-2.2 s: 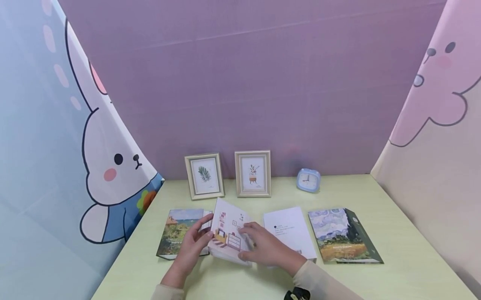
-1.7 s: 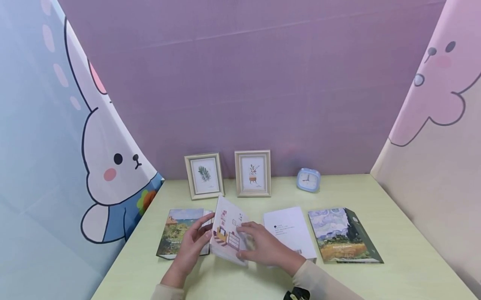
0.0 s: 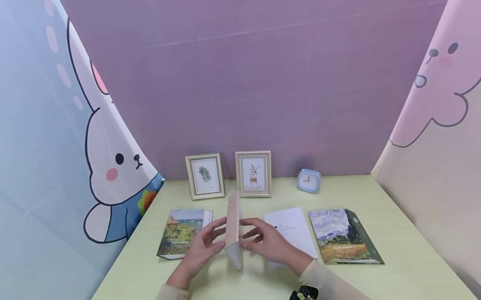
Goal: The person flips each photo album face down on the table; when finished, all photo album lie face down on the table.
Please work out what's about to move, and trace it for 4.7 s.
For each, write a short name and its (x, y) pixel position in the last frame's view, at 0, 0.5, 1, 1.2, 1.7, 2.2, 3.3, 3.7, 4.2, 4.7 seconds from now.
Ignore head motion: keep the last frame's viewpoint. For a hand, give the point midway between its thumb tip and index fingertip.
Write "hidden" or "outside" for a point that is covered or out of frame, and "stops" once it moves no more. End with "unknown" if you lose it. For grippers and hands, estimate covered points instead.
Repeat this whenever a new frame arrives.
pink and white illustrated photo album: (234, 230) (240, 230) (246, 231) (248, 232) (248, 233) (247, 233) (245, 234) (244, 235) stops
left hand: (224, 231) (230, 236) (235, 241) (235, 244) (235, 244) (234, 243) (234, 244) (233, 245) stops
right hand: (239, 232) (245, 232) (253, 229) (256, 229) (257, 232) (256, 234) (258, 234) (258, 237) (257, 242) (256, 246)

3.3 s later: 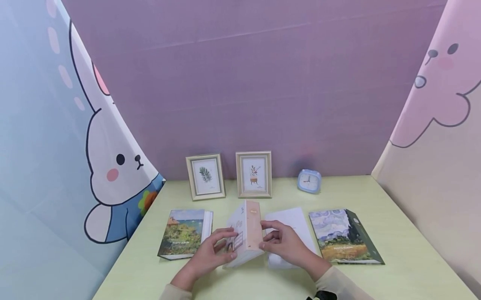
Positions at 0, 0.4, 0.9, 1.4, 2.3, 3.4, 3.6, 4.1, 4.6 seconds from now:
left hand: (234, 244) (234, 246) (234, 247) (232, 248) (234, 251) (223, 241) (213, 236) (179, 226) (161, 226)
right hand: (258, 235) (258, 237) (257, 242) (256, 246) (256, 252) (253, 244) (248, 241) (233, 241) (220, 244)

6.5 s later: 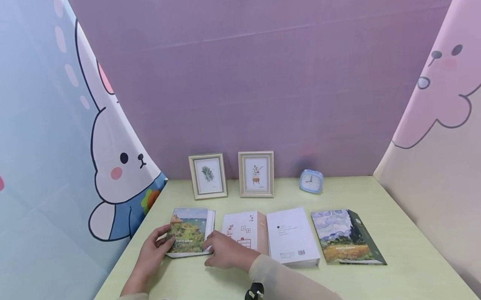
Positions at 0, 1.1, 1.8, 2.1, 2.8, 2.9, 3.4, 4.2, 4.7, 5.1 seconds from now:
green photo album with coastal painting cover: (189, 232) (189, 229) (188, 228) (189, 228) (194, 227) (194, 227) (198, 226) (203, 226) stops
left hand: (170, 231) (167, 226) (164, 223) (166, 222) (175, 223) (176, 222) (183, 223) (194, 228) stops
right hand: (202, 258) (199, 255) (196, 255) (195, 254) (197, 242) (196, 240) (199, 234) (208, 220) (210, 219) (212, 221)

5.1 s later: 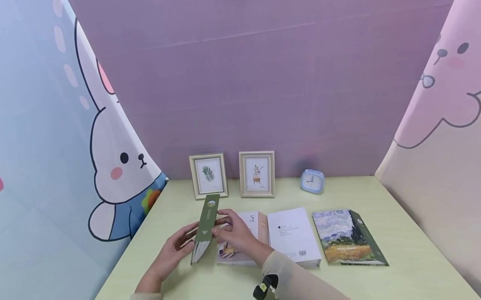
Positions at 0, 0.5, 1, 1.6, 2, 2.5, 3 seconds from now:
green photo album with coastal painting cover: (205, 228) (205, 230) (205, 231) (202, 233) (201, 237) stops
left hand: (195, 232) (194, 234) (193, 237) (193, 242) (191, 243) stops
right hand: (212, 221) (213, 225) (214, 229) (216, 234) (213, 241) (210, 248) (212, 245)

